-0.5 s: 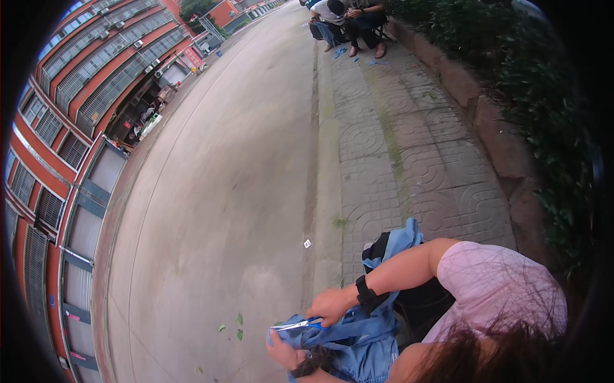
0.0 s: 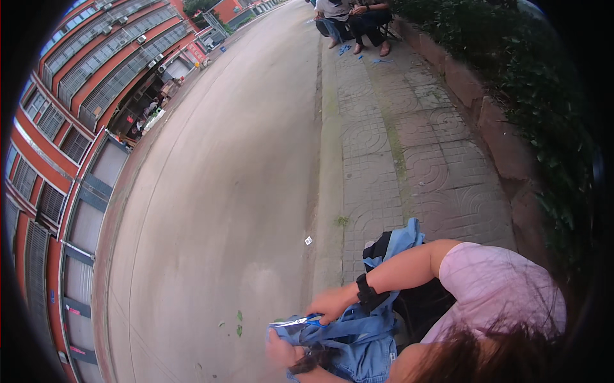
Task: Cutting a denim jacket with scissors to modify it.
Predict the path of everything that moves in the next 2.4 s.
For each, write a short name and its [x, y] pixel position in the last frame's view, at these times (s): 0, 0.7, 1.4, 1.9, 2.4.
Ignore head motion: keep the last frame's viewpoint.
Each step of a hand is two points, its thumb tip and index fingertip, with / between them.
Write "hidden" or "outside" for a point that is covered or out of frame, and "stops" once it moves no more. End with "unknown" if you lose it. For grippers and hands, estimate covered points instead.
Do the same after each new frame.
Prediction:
light blue denim jacket: [365, 335] [352, 338] stops
right hand: [323, 323]/[309, 317] [328, 316]/[320, 311] stops

